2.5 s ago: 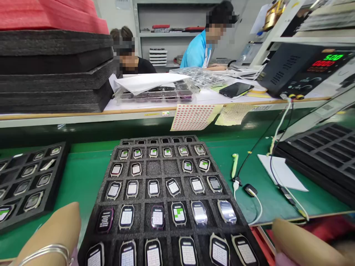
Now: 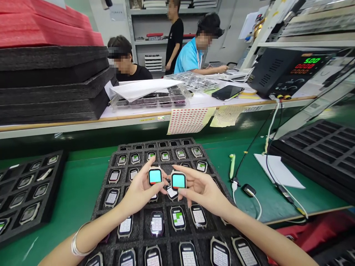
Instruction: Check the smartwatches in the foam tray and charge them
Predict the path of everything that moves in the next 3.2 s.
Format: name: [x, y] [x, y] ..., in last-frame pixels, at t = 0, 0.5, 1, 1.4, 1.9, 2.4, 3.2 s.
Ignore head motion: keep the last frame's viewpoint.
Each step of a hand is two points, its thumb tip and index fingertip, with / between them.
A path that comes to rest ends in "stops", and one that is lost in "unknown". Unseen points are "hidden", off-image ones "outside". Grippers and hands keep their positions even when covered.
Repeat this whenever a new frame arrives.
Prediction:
silver smartwatch: [155, 176] [155, 166] [153, 171] stops
silver smartwatch: [179, 181] [170, 169] hidden hidden hidden hidden hidden
silver smartwatch: [114, 176] [114, 176] [114, 176] [111, 172] [116, 170] [126, 169] [131, 176]
silver smartwatch: [134, 174] [134, 174] [134, 174] [130, 171] [149, 166] [153, 171] [154, 180]
left hand: [165, 180]/[157, 153] [158, 172]/[160, 156] [115, 178]/[121, 173] [112, 179]/[116, 170] [119, 178]/[121, 166] [135, 177]/[134, 162] [134, 172]/[141, 160]
right hand: [179, 191]/[173, 164] [171, 176]/[167, 162] [145, 176]/[138, 167] [134, 176]/[129, 170] [147, 177]/[145, 158] [153, 171]/[148, 159] [159, 176]/[150, 165]

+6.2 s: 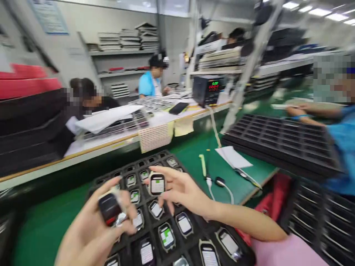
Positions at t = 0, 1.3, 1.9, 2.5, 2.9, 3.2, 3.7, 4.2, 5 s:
silver smartwatch: [109, 208] [120, 201] [116, 202] [98, 211] [81, 212] [87, 210] [88, 215] stops
silver smartwatch: [158, 184] [147, 192] [144, 199] [127, 200] [105, 201] [108, 201] stops
silver smartwatch: hidden [85, 242] [85, 242] [85, 242] [85, 242] [85, 242] [88, 240] [72, 213] [95, 213]
silver smartwatch: [110, 229] [110, 229] [110, 229] [110, 229] [110, 229] [110, 229] [107, 226] [101, 226] [125, 201]
left hand: [124, 208]/[124, 184] [126, 205]/[119, 177] [121, 202]/[117, 177] [103, 220]/[93, 188] [84, 218]/[81, 202] [89, 219]/[91, 199] [79, 251]/[84, 236] [70, 227]/[73, 205] [98, 228]/[98, 197]
right hand: [161, 197]/[151, 166] [143, 196]/[135, 179] [140, 208]/[132, 185] [122, 217]/[113, 189] [100, 212]/[91, 197] [105, 210]/[97, 201] [109, 235]/[106, 220] [102, 242]/[97, 219] [120, 199]/[118, 191]

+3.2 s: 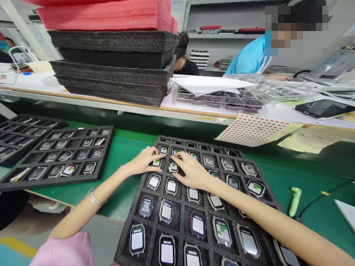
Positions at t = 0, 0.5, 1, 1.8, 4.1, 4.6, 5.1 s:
silver smartwatch: [154, 182] [156, 183] [160, 160] [178, 174] hidden hidden hidden
silver smartwatch: [171, 186] [170, 185] [182, 189] [212, 187] hidden hidden [237, 193]
left hand: [162, 170]/[166, 157] [152, 186]/[158, 180] [163, 172]/[165, 156] [186, 192]/[188, 164] unknown
right hand: [175, 173]/[170, 161] [172, 194]/[171, 181] [187, 205]/[178, 179] [213, 184]/[205, 172] unknown

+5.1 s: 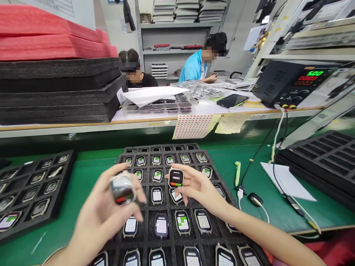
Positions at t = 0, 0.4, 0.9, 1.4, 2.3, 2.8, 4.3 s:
silver smartwatch: hidden [151, 186] [151, 183] [151, 185] [137, 188] [123, 196] hidden
silver smartwatch: [176, 178] [180, 182] [177, 185] [179, 190] [162, 189] [142, 195] hidden
silver smartwatch: [157, 195] [157, 195] [157, 195] [157, 195] [157, 195] [157, 195] [172, 179]
silver smartwatch: [176, 195] [176, 195] hidden hidden hidden hidden [204, 179]
right hand: [177, 188]/[172, 165] [177, 180]/[173, 169] [175, 193]/[170, 170] [177, 185]/[169, 176] [157, 202]/[150, 175] [149, 200]/[144, 185] [197, 197]/[192, 170]

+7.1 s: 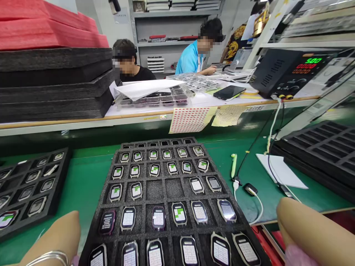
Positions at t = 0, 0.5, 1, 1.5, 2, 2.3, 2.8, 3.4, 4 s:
silver smartwatch: hidden hidden [131, 174] [160, 176] [157, 174] [157, 175] [155, 174] [156, 177] [156, 181]
silver smartwatch: hidden hidden [182, 174] [184, 177] [182, 178] [184, 180] [181, 181] [172, 188] [177, 189]

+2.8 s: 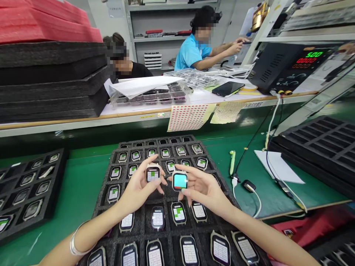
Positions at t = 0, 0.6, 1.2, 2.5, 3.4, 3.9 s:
silver smartwatch: [180, 181] [171, 187] [176, 188] stops
silver smartwatch: [195, 183] [195, 183] [195, 183] [195, 183] [188, 174] [165, 179]
silver smartwatch: [213, 181] [213, 181] [213, 181] [211, 183] [211, 180] [197, 180]
left hand: [162, 177]/[159, 154] [161, 187]/[158, 160] [162, 186]/[160, 170] [174, 192]/[177, 181] [196, 185]/[193, 169] [179, 191]/[176, 170]
right hand: [182, 191]/[175, 166] [175, 197]/[168, 179] [202, 185]/[194, 174] [213, 188]/[207, 179] [213, 194]/[211, 169] [199, 175]/[192, 168]

